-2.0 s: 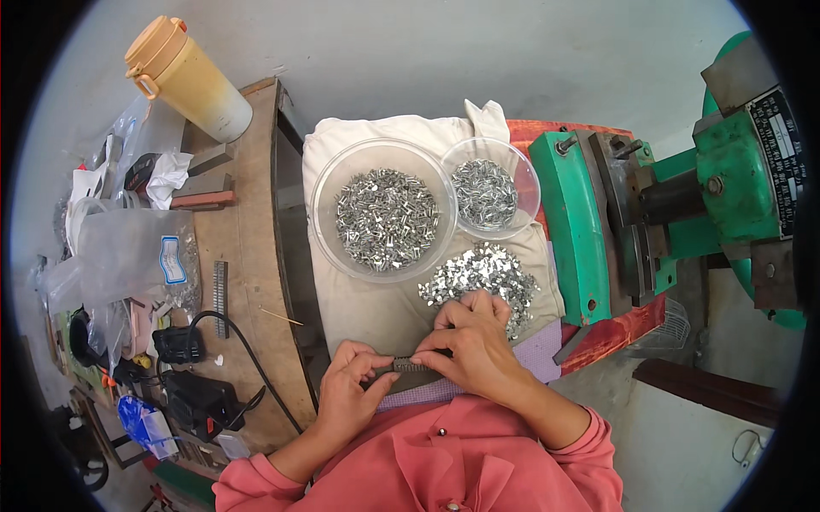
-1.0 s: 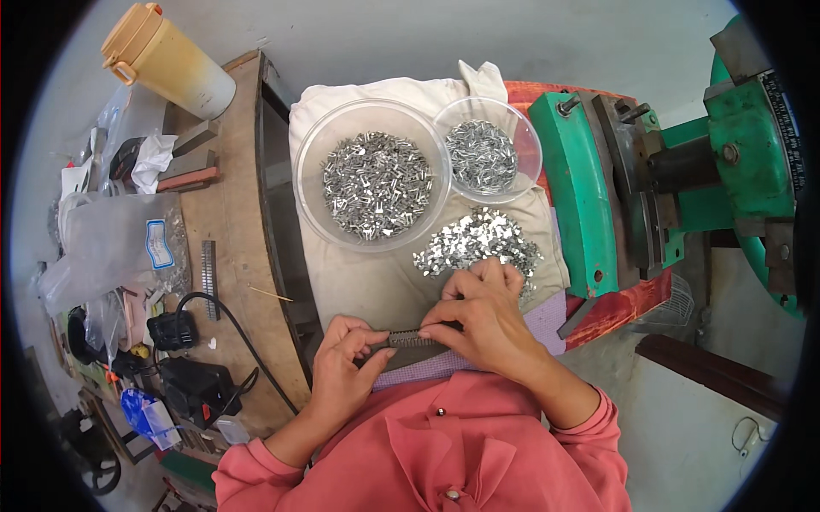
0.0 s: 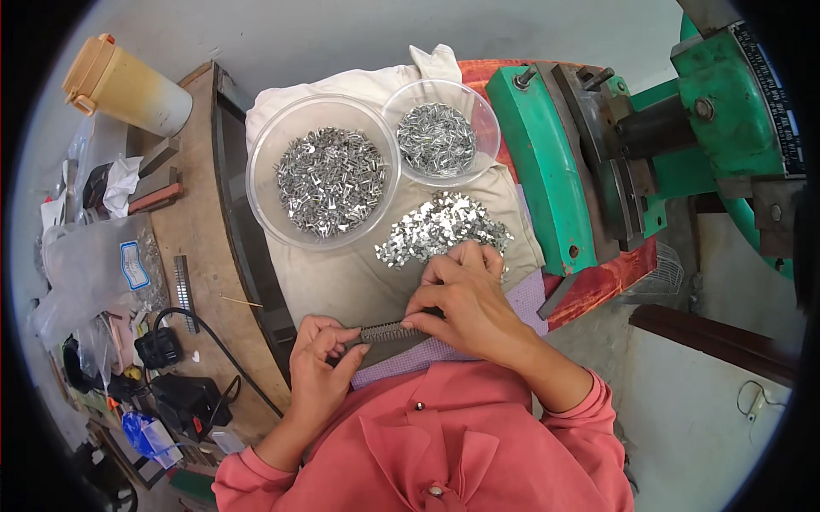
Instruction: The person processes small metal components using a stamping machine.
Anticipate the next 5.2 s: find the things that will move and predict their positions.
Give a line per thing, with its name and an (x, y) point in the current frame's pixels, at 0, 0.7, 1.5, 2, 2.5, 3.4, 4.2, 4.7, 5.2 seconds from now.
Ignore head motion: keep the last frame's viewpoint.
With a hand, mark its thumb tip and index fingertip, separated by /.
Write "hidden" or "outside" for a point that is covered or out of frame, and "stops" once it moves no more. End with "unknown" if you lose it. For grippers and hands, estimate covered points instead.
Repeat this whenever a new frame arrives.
thin metal wire pin: hidden hidden hidden hidden hidden hidden (457, 111) (457, 120) (458, 130)
right hand: (412, 325)/(417, 315) (441, 315)/(442, 304) (428, 304)/(430, 297) (422, 319)/(423, 312) (459, 220)/(460, 212) (417, 150)/(429, 146) (467, 116)/(453, 119) (467, 128)/(457, 126) (462, 123)/(450, 126)

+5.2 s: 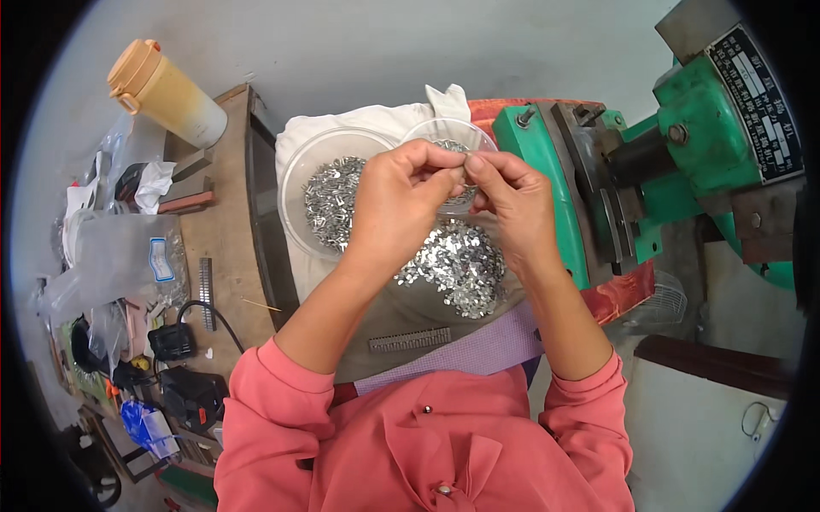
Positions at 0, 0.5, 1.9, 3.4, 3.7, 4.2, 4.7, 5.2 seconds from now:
thin metal wire pin: (464, 164) (450, 209) (407, 335) (405, 336) (405, 337) (404, 337) (407, 336) hidden
left hand: (460, 173)/(461, 166) (429, 220)/(426, 213) (360, 330)/(359, 324) (367, 326)/(366, 319) (366, 325)/(367, 318) (367, 328)/(366, 320) (364, 345)/(362, 336) (382, 346)/(377, 334)
right hand: (468, 158)/(458, 160) (464, 218)/(466, 216) (449, 328)/(452, 322) (441, 338)/(447, 326) (434, 338)/(440, 327) (427, 341)/(441, 327) (448, 338)/(452, 324) (475, 322)/(472, 313)

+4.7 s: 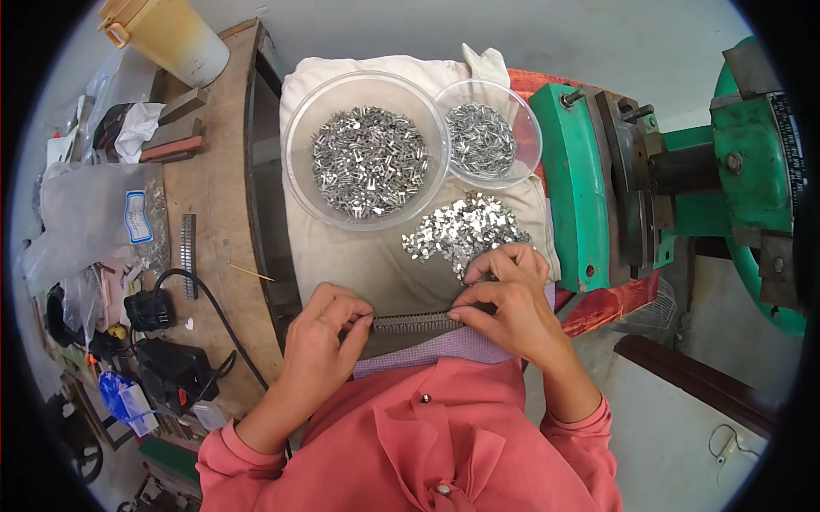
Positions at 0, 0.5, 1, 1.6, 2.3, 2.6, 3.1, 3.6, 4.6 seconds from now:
slotted metal jig strip: (416, 324) (430, 313) (416, 320) (407, 323) (409, 317) (418, 313) (412, 311) (407, 309) (415, 313)
flat dark metal bar: (570, 306) hidden hidden hidden (557, 319) (567, 331) (410, 314) (414, 318) (415, 320)
left hand: (365, 322)/(364, 312) (383, 323)/(378, 309) (374, 332)/(371, 315) (361, 335)/(359, 315) (372, 333)/(365, 312) (380, 329)/(372, 310) (370, 313)/(359, 313) (380, 325)/(366, 327) (381, 333)/(373, 318)
right hand: (456, 320)/(462, 306) (484, 305)/(482, 295) (525, 225)/(532, 215) (530, 330)/(534, 314) (567, 328)/(576, 305) (557, 342)/(573, 321) (441, 325)/(441, 303) (442, 331)/(440, 308) (459, 329)/(466, 307)

